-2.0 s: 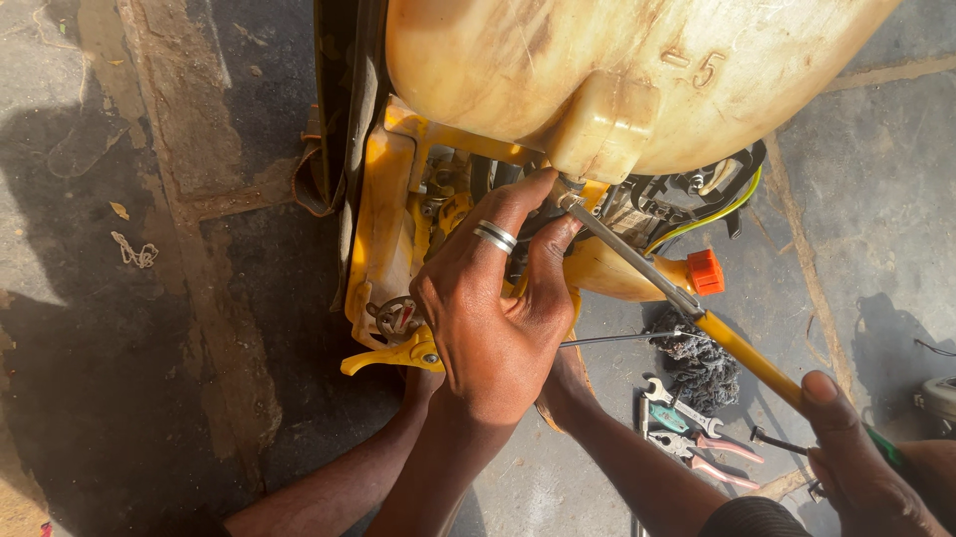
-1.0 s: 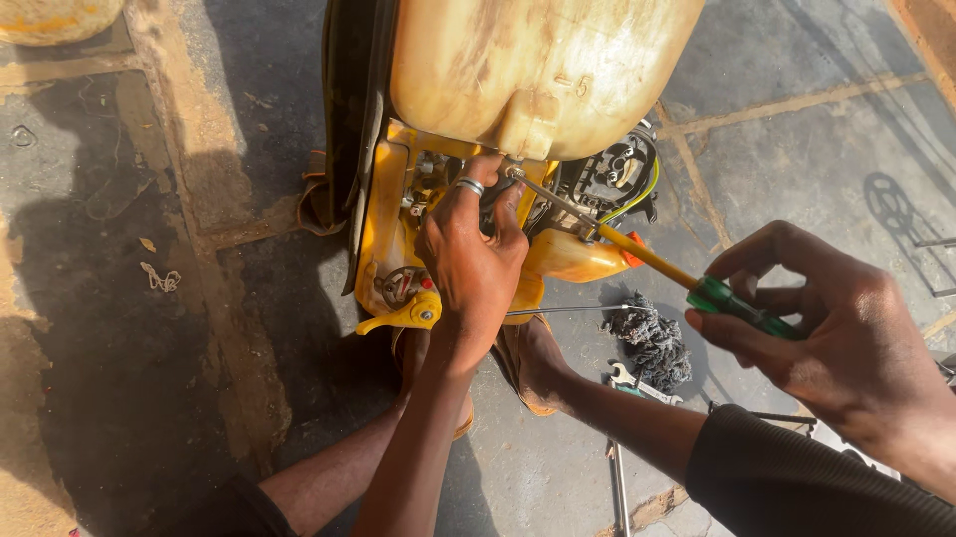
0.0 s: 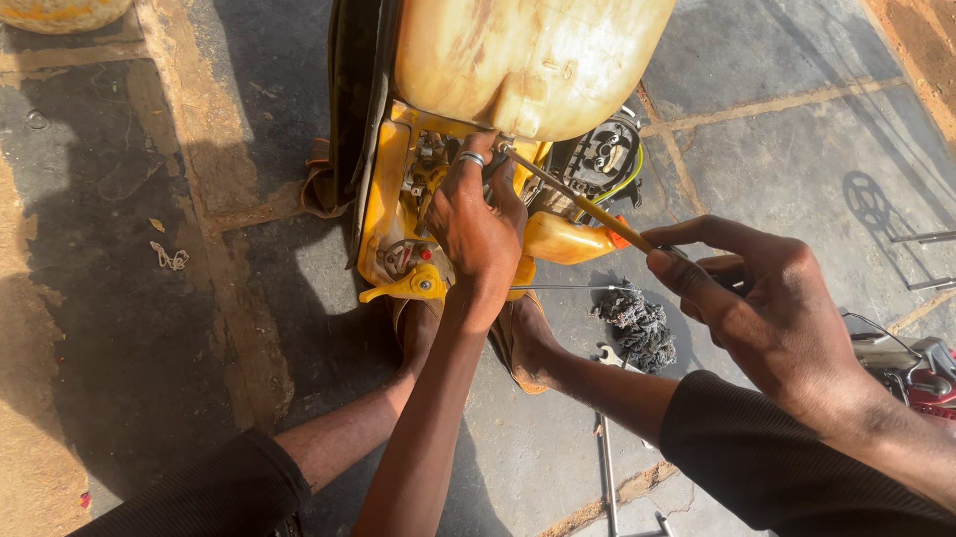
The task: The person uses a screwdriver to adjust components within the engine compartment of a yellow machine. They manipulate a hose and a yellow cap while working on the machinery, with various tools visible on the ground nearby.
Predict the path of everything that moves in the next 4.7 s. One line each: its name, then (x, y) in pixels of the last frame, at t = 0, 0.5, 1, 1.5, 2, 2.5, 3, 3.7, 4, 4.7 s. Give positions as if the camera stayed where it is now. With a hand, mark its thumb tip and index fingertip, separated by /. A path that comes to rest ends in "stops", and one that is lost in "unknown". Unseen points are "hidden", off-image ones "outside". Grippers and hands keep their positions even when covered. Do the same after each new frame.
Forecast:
green-handled screwdriver with yellow shaft: (624, 233) (624, 231) (600, 205) (630, 215) (636, 209) (643, 206) (641, 204) (640, 202) (634, 207) (630, 212)
left hand: (507, 170)/(491, 142) (507, 166)/(493, 138) (503, 169)/(489, 137) (511, 161)/(499, 132) (508, 155)/(496, 125) (512, 151)/(496, 118) (512, 151)/(497, 118) (513, 148)/(499, 118) (505, 146)/(495, 119) (505, 148)/(492, 111)
right hand: (656, 265)/(649, 243) (665, 258)/(644, 252) (642, 260)/(621, 223) (668, 272)/(656, 228) (667, 268)/(665, 220) (676, 261)/(670, 210) (672, 261)/(667, 210) (673, 261)/(666, 213) (666, 263)/(663, 231) (660, 253)/(654, 223)

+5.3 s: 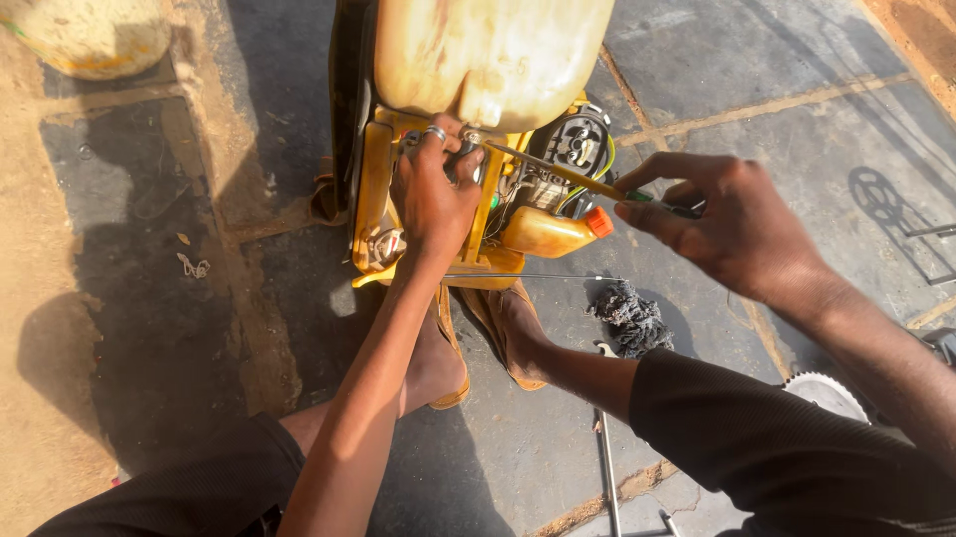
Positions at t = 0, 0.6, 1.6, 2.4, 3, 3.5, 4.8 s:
green-handled screwdriver with yellow shaft: (595, 185) hidden hidden (633, 416) stops
yellow backpack power sprayer: (478, 112) (508, 123) (487, 128) (431, 165) (364, 205) stops
black throttle cable: (523, 276) (523, 276) (523, 276) (523, 276) (523, 276) (448, 356) (438, 354)
left hand: (477, 158)/(463, 138) (478, 187)/(469, 162) (449, 215)/(436, 184) (373, 271)/(365, 245) (336, 304)/(307, 295) (403, 329)/(404, 327) (424, 334)/(412, 321)
right hand: (626, 209)/(616, 181) (723, 329)/(725, 309) (788, 399)/(786, 375) (663, 472)/(603, 418) (557, 377)/(506, 341) (559, 389)/(531, 374) (513, 339)/(485, 305)

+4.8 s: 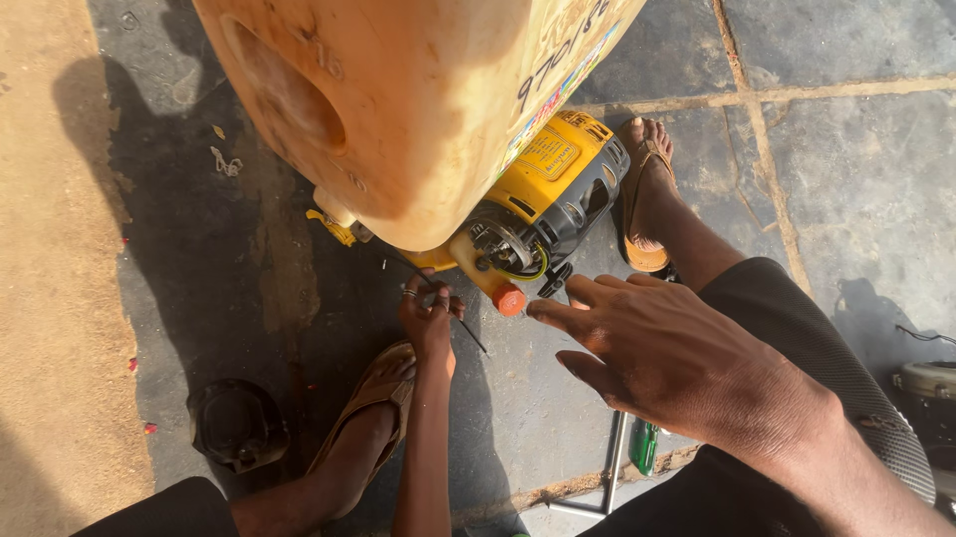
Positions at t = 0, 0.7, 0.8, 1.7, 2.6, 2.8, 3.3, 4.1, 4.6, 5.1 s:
black throttle cable: (456, 316) (351, 235) (348, 237) (345, 237) (363, 240) (370, 241) (387, 247) (379, 226) (382, 235) (392, 233)
left hand: (446, 291)/(436, 273) (369, 229)/(362, 213) (338, 228)/(347, 218) (385, 221)/(371, 210) (407, 215)/(403, 202) (412, 215)/(412, 202) (423, 216)/(416, 205) (416, 228)/(416, 219) (459, 259)/(471, 265) (480, 282)/(479, 271)
right hand: (565, 365)/(539, 310) (537, 357)/(509, 303) (535, 363)/(511, 312) (529, 363)/(506, 311) (516, 385)/(496, 356) (488, 373)/(461, 323) (450, 282)/(460, 240) (456, 288)/(468, 289) (475, 301)/(478, 285) (523, 281)/(527, 276)

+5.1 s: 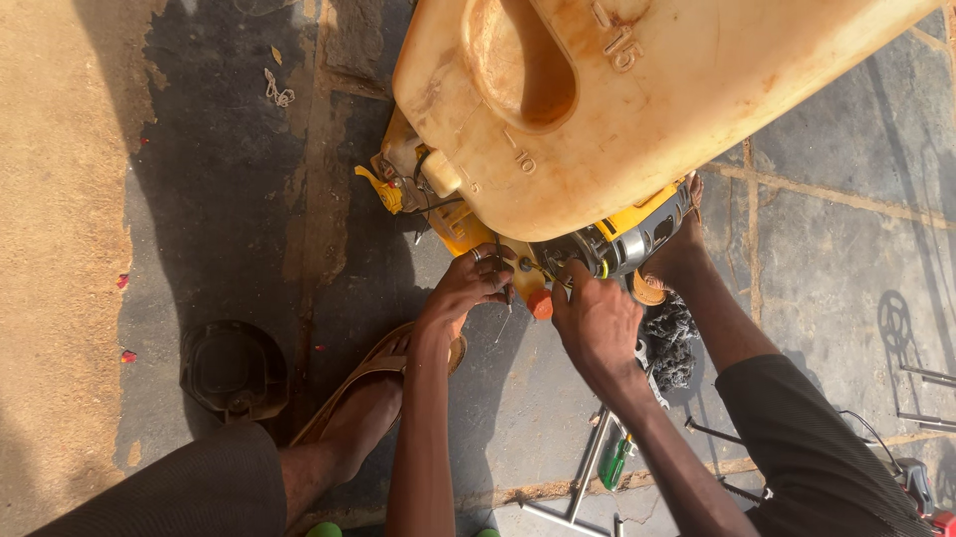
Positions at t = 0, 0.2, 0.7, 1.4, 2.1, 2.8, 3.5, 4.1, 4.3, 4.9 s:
black throttle cable: (441, 204) (443, 201) (418, 225) stops
thin yellow and black wires: (505, 316) (559, 313) (498, 300) (530, 299) (499, 323) (528, 294) (504, 298) (514, 283) (509, 278) (495, 287)
left hand: (512, 274)/(511, 263) (518, 270)/(512, 264) (513, 256)/(510, 246) (510, 243)/(499, 236) (517, 271)/(514, 259) (510, 247)/(498, 239) (514, 252)/(512, 242) (502, 261)/(515, 261) (513, 253)/(511, 238) (506, 258)/(502, 250)
right hand: (565, 282)/(568, 278) (560, 264)/(550, 268) (587, 337)/(549, 284) (696, 365)/(668, 269) (703, 357)/(670, 259) (627, 329)/(613, 284) (528, 286)/(524, 295) (537, 305)/(538, 319) (528, 340)/(542, 342) (512, 329)/(508, 301)

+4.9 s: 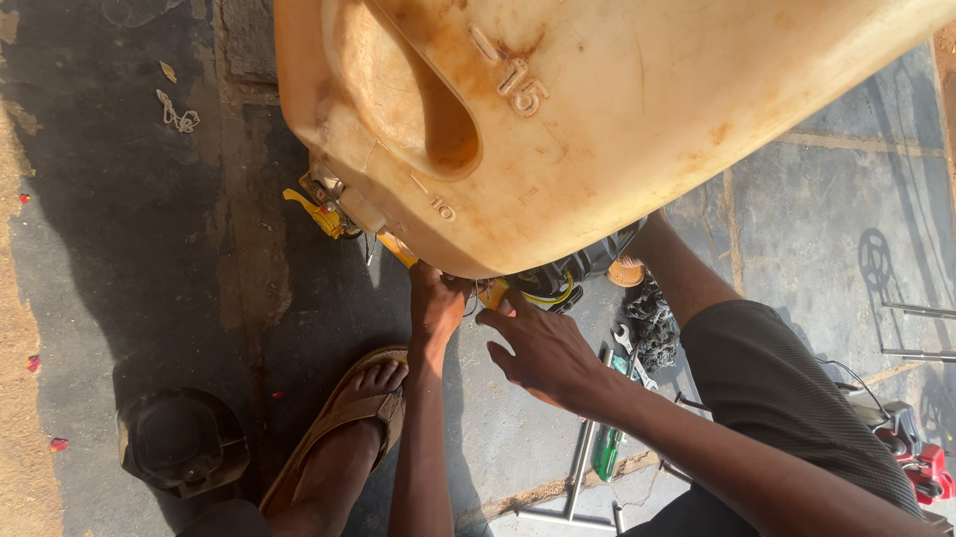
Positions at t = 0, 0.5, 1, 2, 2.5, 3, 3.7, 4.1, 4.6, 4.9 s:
left hand: (478, 266)/(472, 257) (471, 269)/(461, 278) (478, 261)/(473, 257) (473, 241)/(455, 233) (494, 263)/(473, 246) (487, 267)/(467, 248) (489, 257)/(467, 238) (485, 257)/(464, 237) (475, 267)/(454, 246) (476, 261)/(455, 240)
right hand: (491, 349)/(484, 317) (490, 308)/(490, 270) (574, 260)/(562, 240) unknown

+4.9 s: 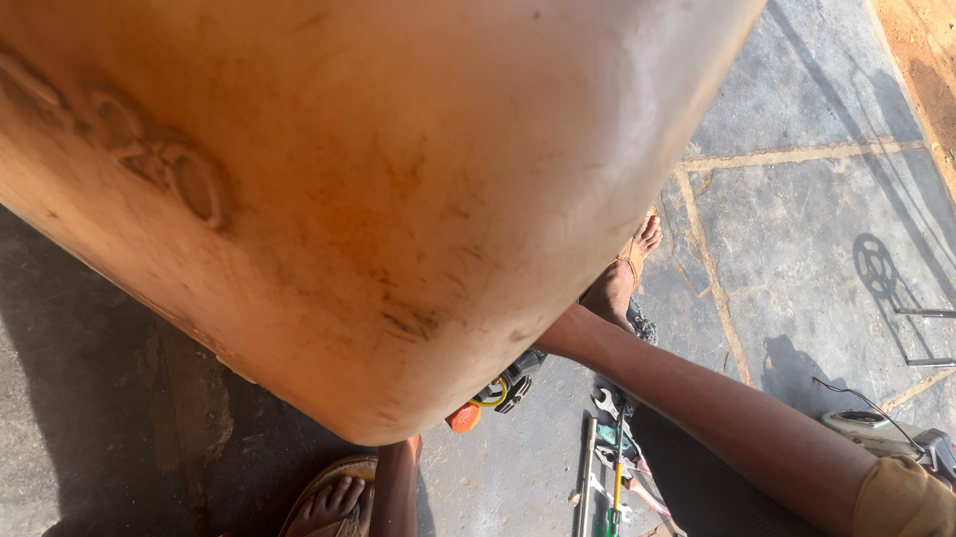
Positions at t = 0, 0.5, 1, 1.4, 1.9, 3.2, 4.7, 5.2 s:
left hand: (424, 345)/(401, 327) (426, 334)/(400, 316) (430, 338)/(405, 318) (427, 336)/(402, 315) (419, 332)/(395, 311) (415, 374)/(399, 361) (424, 371)/(415, 354) (420, 354)/(403, 333)

